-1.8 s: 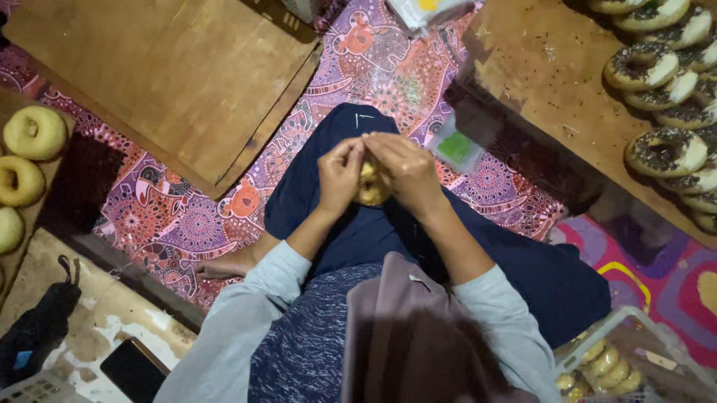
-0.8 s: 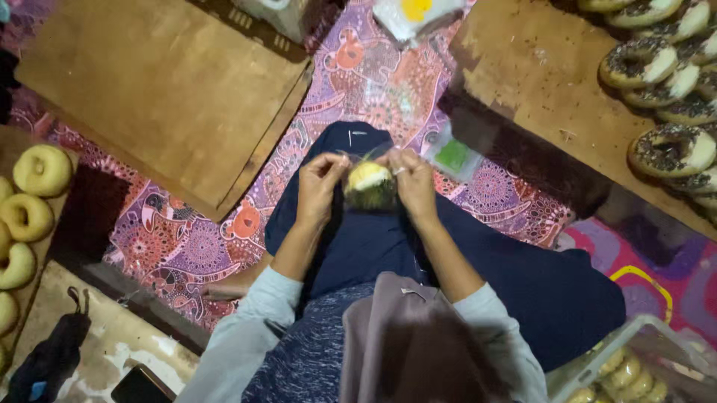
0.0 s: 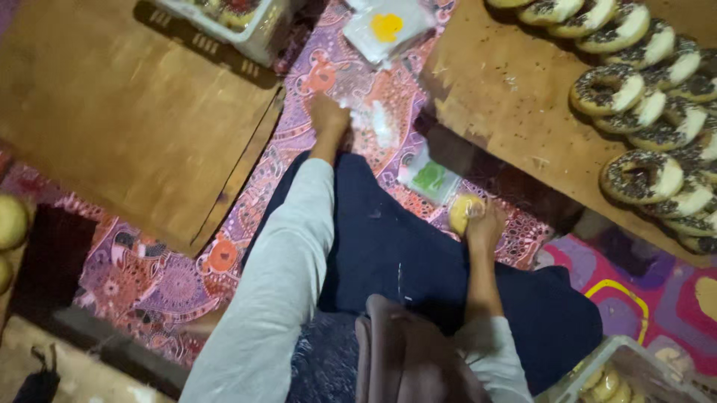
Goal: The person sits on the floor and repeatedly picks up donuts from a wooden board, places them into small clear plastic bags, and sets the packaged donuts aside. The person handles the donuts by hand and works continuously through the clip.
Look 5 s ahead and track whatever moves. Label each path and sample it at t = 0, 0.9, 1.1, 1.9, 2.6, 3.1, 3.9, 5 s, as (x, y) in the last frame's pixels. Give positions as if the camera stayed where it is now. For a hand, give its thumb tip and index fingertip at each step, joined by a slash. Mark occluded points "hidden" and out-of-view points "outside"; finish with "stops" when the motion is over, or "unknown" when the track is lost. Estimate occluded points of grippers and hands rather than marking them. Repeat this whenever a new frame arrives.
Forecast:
donut in clear plastic bag: (465, 214) (489, 219) stops
donut with chocolate sprinkles and white icing: (642, 177) (642, 177) (642, 177) (642, 177) (642, 177) (642, 177) (661, 176) (579, 188)
clear plastic bag with green logo: hidden (385, 117) (379, 115) (432, 150) (485, 188) (480, 207) (564, 177) (565, 112)
left hand: (356, 106)/(336, 92) (364, 113)/(355, 105) (367, 128)/(355, 114) (421, 140)/(416, 136) (470, 187)/(473, 182) (470, 180)/(472, 172) (554, 137)/(554, 127) (553, 118)/(559, 107)
right hand: (481, 200)/(496, 189) (388, 148)/(402, 123) (379, 144)/(394, 115) (438, 152)/(440, 137) (498, 196)/(519, 166) (506, 218)/(507, 204) (637, 213)/(705, 176) (576, 206)/(641, 189)

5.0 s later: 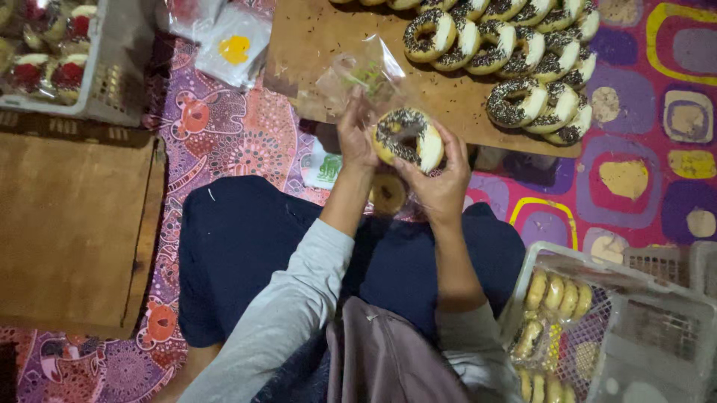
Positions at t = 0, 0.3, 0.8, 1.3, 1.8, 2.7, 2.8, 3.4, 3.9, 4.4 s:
donut with chocolate sprinkles and white icing: (408, 140) (403, 132) (381, 141) (364, 138) (353, 138) (360, 162) (365, 166) (345, 163) (299, 156) (249, 215)
clear plastic bag with green logo: (365, 81) (372, 79) (353, 121) (348, 133) (338, 136) (342, 152) (343, 156) (328, 162) (284, 164) (228, 228)
left hand: (356, 89)/(362, 78) (379, 106)/(389, 100) (306, 121)/(341, 105) (317, 118)/(349, 109) (329, 127)/(363, 119) (315, 160)/(314, 159) (316, 160)/(313, 161) (353, 197)/(314, 169) (311, 225)/(298, 192) (211, 211)/(215, 204)
right hand: (399, 158)/(438, 122) (388, 155)/(431, 118) (374, 167)/(402, 127) (351, 168)/(385, 130) (347, 165)/(364, 124) (354, 186)/(376, 151) (357, 188)/(377, 153) (330, 182)/(356, 147) (318, 180)/(316, 152) (242, 226)/(239, 220)

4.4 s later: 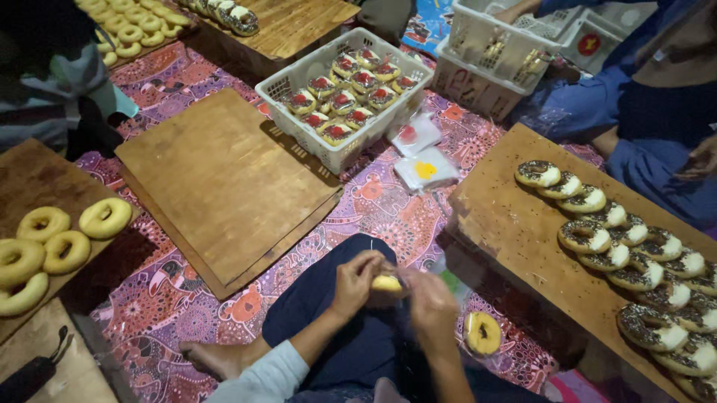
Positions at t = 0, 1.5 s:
donut with chocolate sprinkles and white icing: (387, 281) (387, 303)
clear plastic bag with green logo: (387, 279) (388, 299)
left hand: (379, 260)/(384, 257) (372, 267)/(385, 276)

